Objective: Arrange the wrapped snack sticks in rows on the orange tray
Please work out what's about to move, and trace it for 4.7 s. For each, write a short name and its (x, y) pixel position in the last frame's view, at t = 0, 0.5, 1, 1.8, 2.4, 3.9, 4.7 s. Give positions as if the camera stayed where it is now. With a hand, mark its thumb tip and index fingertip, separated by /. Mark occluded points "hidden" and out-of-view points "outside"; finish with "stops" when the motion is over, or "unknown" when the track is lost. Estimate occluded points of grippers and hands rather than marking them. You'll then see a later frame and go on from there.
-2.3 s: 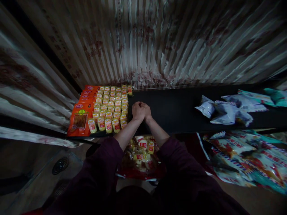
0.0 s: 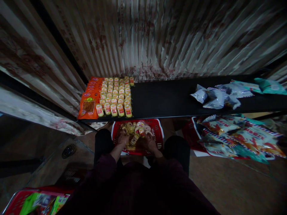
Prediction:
yellow wrapped snack with red label: hidden hidden (126, 136) (133, 136) (136, 132) (140, 130) (142, 131)
right hand: (144, 141)/(143, 133) (136, 140)/(133, 134) (132, 145)/(127, 141) (136, 140)/(136, 136) (140, 136)/(139, 132) (144, 134)/(143, 130) (145, 134)/(145, 130)

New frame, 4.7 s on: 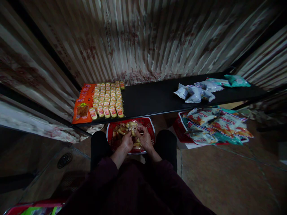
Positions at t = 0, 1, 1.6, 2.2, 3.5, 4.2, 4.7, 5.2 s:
yellow wrapped snack with red label: (134, 129) (134, 129) (133, 130) (134, 128) (134, 112) (131, 100) (130, 98) (128, 94)
left hand: (132, 130)/(133, 128) (134, 133)/(134, 130) (133, 132)/(132, 132) (134, 135)/(133, 131) (132, 120)/(132, 114) (132, 107)/(131, 102) (130, 103)/(130, 101) (129, 97)/(130, 97)
right hand: (136, 131)/(136, 127) (136, 133)/(136, 129) (137, 133)/(135, 130) (135, 132)/(136, 129) (135, 116)/(134, 114) (133, 104)/(133, 102) (131, 103)/(131, 102) (131, 98)/(130, 97)

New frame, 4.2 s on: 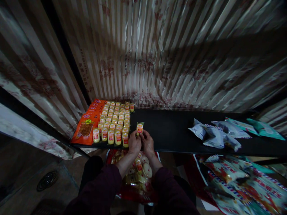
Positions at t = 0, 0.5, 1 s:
yellow wrapped snack with red label: (140, 128) (138, 125) (137, 119)
left hand: (139, 137)/(139, 132) (138, 131)/(138, 128) (138, 124)/(138, 123)
right hand: (141, 133)/(140, 130) (139, 130)/(139, 128) (139, 125)/(139, 122)

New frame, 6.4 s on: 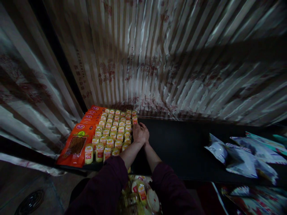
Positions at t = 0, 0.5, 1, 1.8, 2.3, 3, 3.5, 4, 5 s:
yellow wrapped snack with red label: (142, 192) (142, 192) (142, 192) (135, 195) (137, 193) (135, 190) (136, 193) (136, 194) (133, 197)

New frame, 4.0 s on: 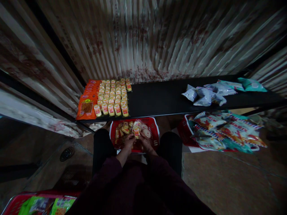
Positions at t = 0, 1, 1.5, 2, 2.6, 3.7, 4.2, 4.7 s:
yellow wrapped snack with red label: (136, 132) (134, 133) (134, 135) (134, 137) (135, 131) (138, 132) (139, 130) (138, 124)
left hand: (137, 138)/(135, 135) (135, 135)/(135, 134) (134, 136)/(134, 135) (133, 137)/(133, 135) (134, 135)/(134, 132) (136, 137)/(136, 132) (137, 135)/(137, 132) (136, 130)/(136, 126)

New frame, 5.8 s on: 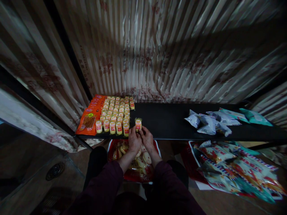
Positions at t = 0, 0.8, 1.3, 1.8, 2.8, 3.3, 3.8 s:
yellow wrapped snack with red label: (138, 124) (137, 116) (136, 112) (134, 110) (133, 108) (133, 107) hidden
left hand: (137, 134)/(137, 126) (138, 122)/(137, 119) (138, 117)/(137, 114) unknown
right hand: (140, 129)/(139, 126) (139, 121)/(138, 119) (138, 117)/(137, 115) (136, 114)/(136, 112) (136, 113)/(135, 111) (136, 108)/(136, 106) (135, 103)/(136, 101)

